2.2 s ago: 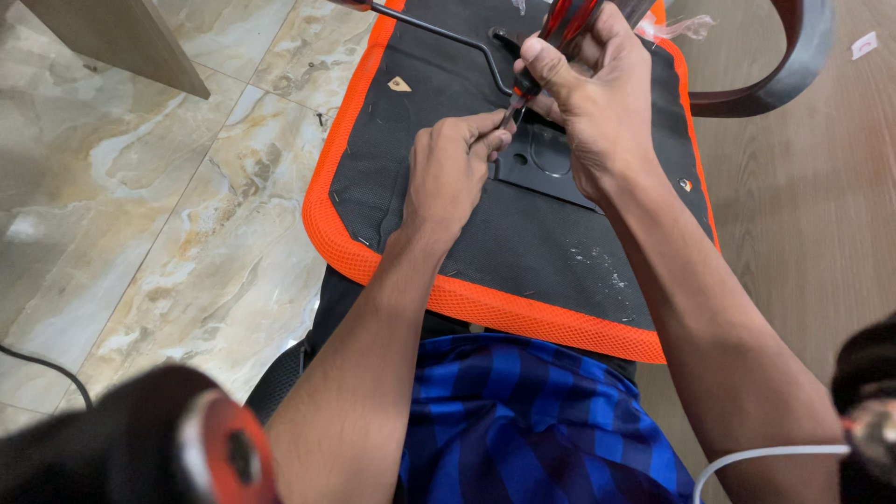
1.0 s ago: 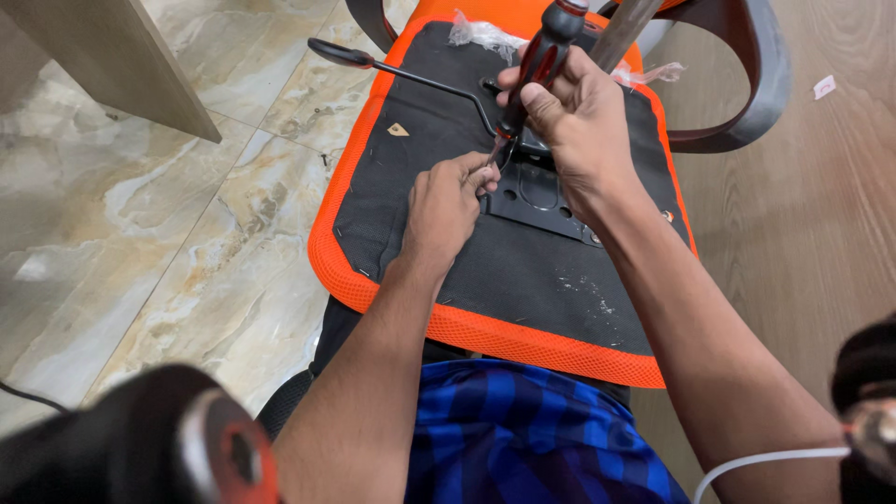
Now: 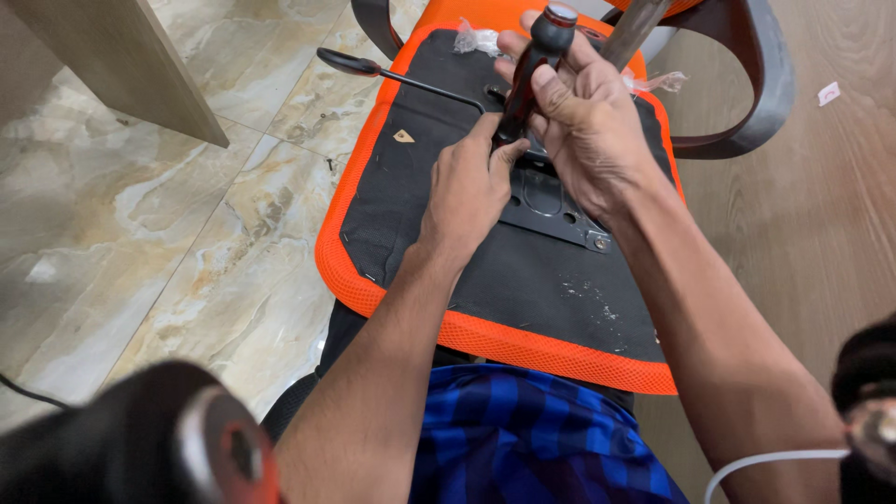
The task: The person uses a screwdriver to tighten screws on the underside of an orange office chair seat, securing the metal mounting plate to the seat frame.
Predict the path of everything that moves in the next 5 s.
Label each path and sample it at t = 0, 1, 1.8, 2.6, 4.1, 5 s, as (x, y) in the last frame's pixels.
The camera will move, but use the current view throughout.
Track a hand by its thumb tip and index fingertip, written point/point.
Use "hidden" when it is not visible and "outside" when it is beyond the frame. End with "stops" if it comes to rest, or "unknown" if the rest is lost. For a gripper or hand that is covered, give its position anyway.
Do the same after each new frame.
red and black screwdriver: (524, 95) (538, 94) (524, 98) (550, 131) (532, 116) (525, 125)
left hand: (523, 138)/(511, 127) (541, 132)/(539, 125) (529, 125)/(531, 144) (566, 134)/(557, 147) (538, 146)/(528, 120) (500, 182)/(499, 170)
right hand: (532, 75)/(525, 38) (557, 75)/(544, 37) (533, 86)/(525, 32) (592, 9)/(580, 75) (538, 44)/(552, 61) (521, 76)/(528, 72)

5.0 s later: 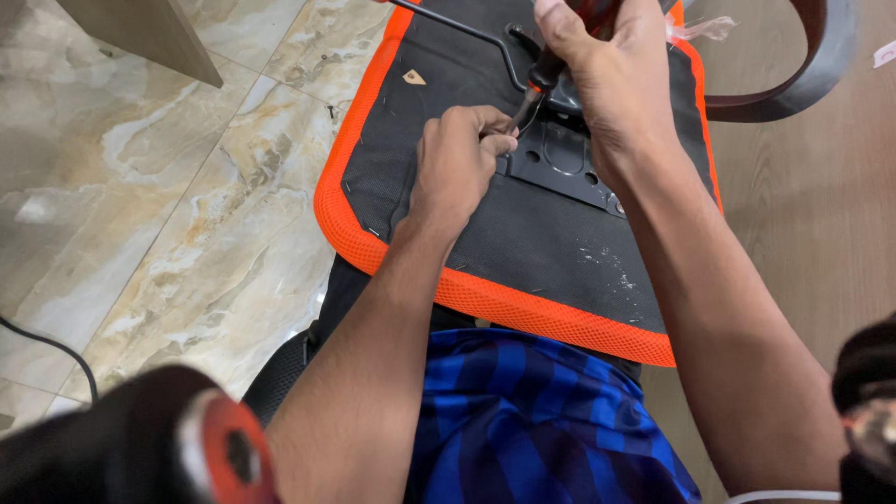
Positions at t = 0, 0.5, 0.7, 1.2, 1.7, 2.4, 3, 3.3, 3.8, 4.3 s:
left hand: (513, 136)/(513, 123) (503, 138)/(506, 134) (503, 138)/(498, 139) (509, 133)/(507, 134) (514, 127)/(517, 121) (525, 141)/(498, 142) (519, 138)/(515, 132) (526, 143)/(508, 149) (516, 140)/(520, 139) (518, 143)/(500, 148)
right hand: (547, 5)/(556, 1) (551, 6)/(547, 28) (538, 13)/(549, 27) (546, 15)/(554, 25) (575, 29)/(567, 14) (539, 22)/(556, 21) (550, 25)/(569, 18) (564, 38)/(572, 16) (570, 42)/(584, 6) (552, 44)/outside

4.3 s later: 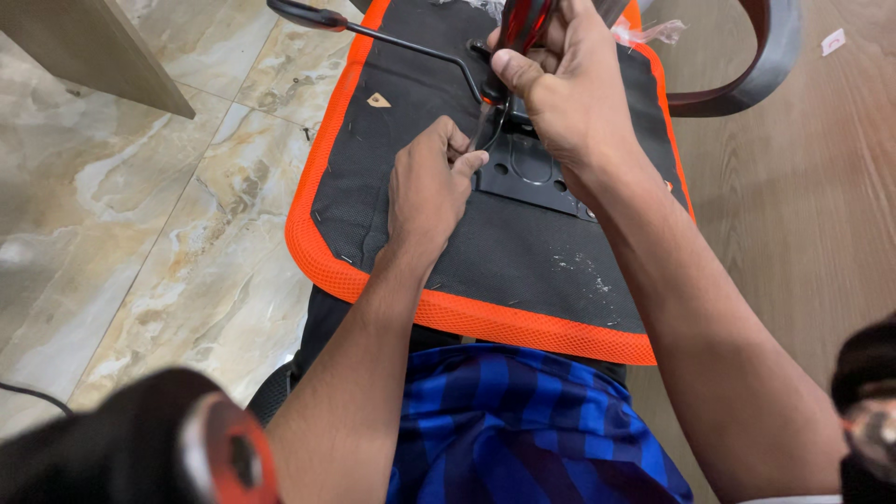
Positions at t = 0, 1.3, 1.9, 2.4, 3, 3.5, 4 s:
left hand: (482, 154)/(465, 160) (475, 158)/(476, 159) (477, 173)/(465, 162) (472, 171)/(457, 164) (454, 164)/(467, 140) (469, 175)/(460, 164) (477, 177)/(449, 161)
right hand: (499, 59)/(515, 7) (486, 26)/(500, 33) (488, 44)/(495, 16) (489, 35)/(507, 19) (502, 37)/(507, 12) (502, 34)/(508, 41) (501, 36)/(516, 27)

